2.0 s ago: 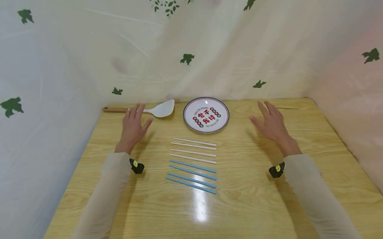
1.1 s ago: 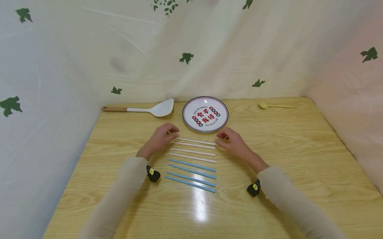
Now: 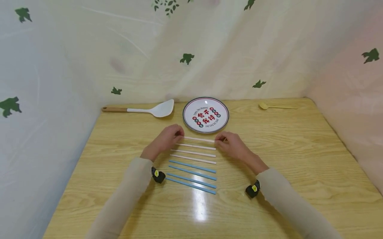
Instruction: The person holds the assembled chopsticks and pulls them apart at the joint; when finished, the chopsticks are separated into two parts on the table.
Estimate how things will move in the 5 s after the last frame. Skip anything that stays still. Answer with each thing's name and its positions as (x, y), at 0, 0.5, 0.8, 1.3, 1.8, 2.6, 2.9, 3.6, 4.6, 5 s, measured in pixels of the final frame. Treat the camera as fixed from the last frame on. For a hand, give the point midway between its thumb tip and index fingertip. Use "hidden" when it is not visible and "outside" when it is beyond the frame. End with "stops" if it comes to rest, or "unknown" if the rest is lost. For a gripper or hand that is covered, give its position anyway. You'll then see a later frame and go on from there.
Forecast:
white chopstick tip half: (187, 137) (191, 137) (191, 136) (191, 135) (205, 133) (226, 128) (237, 131) (242, 133) stops
white chopstick handle half: (207, 141) (210, 138) (211, 138) (211, 136) (257, 126) (263, 124) (264, 127) (265, 132) stops
left hand: (184, 137) (196, 138) (200, 137) (199, 134) unknown
right hand: (216, 142) (210, 138) (206, 138) (208, 136) (253, 125) (260, 125) (261, 127) (261, 133) stops

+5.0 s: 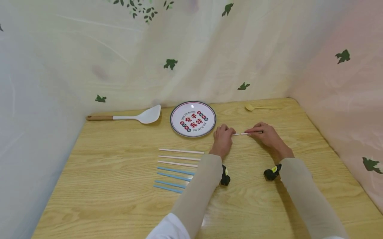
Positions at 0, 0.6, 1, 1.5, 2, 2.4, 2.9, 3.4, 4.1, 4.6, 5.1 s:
white chopstick tip half: (230, 135) (225, 138) (217, 144) stops
white chopstick tip half: (170, 150) (170, 150) (170, 150) (170, 150) (170, 150) (168, 152) (170, 152) (175, 147) (176, 145) (176, 143) (176, 140)
white chopstick handle half: (193, 152) (193, 152) (193, 152) (193, 152) (193, 152) (186, 155) (188, 156) (192, 149) (193, 147) (193, 146) (233, 132)
left hand: (234, 134) (241, 119) (216, 106) (174, 126) (169, 142) (173, 150) (173, 150) (180, 146) (184, 144) (185, 142) unknown
right hand: (248, 133) (252, 122) (249, 119) (226, 132) (207, 144) (200, 150) (200, 153) (195, 146) (195, 145) (198, 143) (233, 131)

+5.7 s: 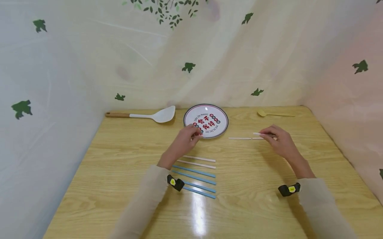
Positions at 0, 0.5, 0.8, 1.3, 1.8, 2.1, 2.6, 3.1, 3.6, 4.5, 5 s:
white chopstick tip half: (194, 135) (237, 143) (241, 143) (244, 144) (245, 143) (245, 143) (246, 143) (246, 143) (240, 144) stops
white chopstick handle half: (263, 135) (270, 138) (267, 143) stops
left hand: (202, 136) (239, 142) (243, 143) (245, 144) (245, 143) (245, 142) (245, 143) (245, 143) (248, 128) (177, 142) (181, 156)
right hand: (261, 135) (268, 138) (266, 142) (263, 144) (263, 144) (263, 143) (264, 143) (265, 142) (265, 135) (230, 145) (211, 157)

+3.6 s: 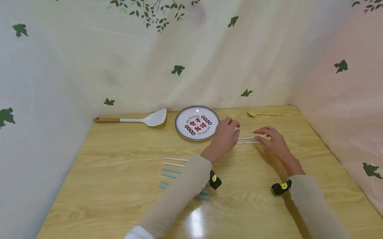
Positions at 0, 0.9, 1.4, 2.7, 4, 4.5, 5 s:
white chopstick tip half: (174, 159) (174, 159) (174, 159) (184, 155) (185, 153) (185, 153) (193, 150)
white chopstick handle half: (187, 160) (187, 160) (193, 163) (201, 155) (202, 155) (203, 155) (240, 145)
left hand: (239, 129) (168, 145) (173, 159) (187, 155) (190, 153) (191, 153) unknown
right hand: (255, 135) (221, 146) (203, 159) (198, 155) (199, 154) (202, 154) (240, 144)

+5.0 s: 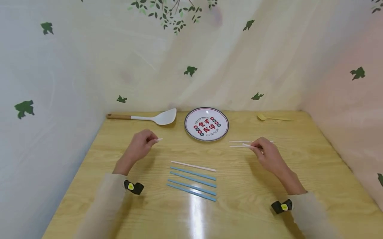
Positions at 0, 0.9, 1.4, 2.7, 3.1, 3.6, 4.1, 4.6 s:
white chopstick tip half: (203, 150) (216, 145) (241, 149) stops
white chopstick handle half: (253, 147) (268, 149) stops
right hand: (250, 147) (267, 149) (269, 150) (267, 151) (267, 151) (267, 151) (267, 150) (269, 146)

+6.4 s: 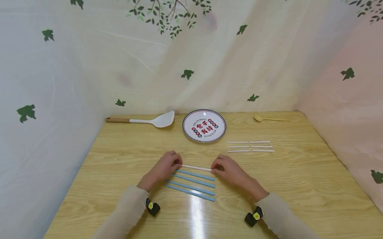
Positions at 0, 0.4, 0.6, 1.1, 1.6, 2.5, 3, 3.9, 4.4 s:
white chopstick tip half: (184, 166) (186, 164) (189, 161) (194, 159) (195, 159) (197, 159) (197, 158) (168, 147) (215, 155)
white chopstick handle half: (204, 169) (206, 166) (208, 162) (213, 161) (214, 161) (218, 161) (219, 159) (267, 153) (270, 156)
left hand: (182, 165) (183, 162) (189, 160) (200, 160) (201, 160) (203, 159) (204, 159) (176, 146) (219, 155)
right hand: (212, 170) (213, 168) (212, 163) (206, 160) (209, 161) (214, 161) (215, 160) (266, 153) (270, 156)

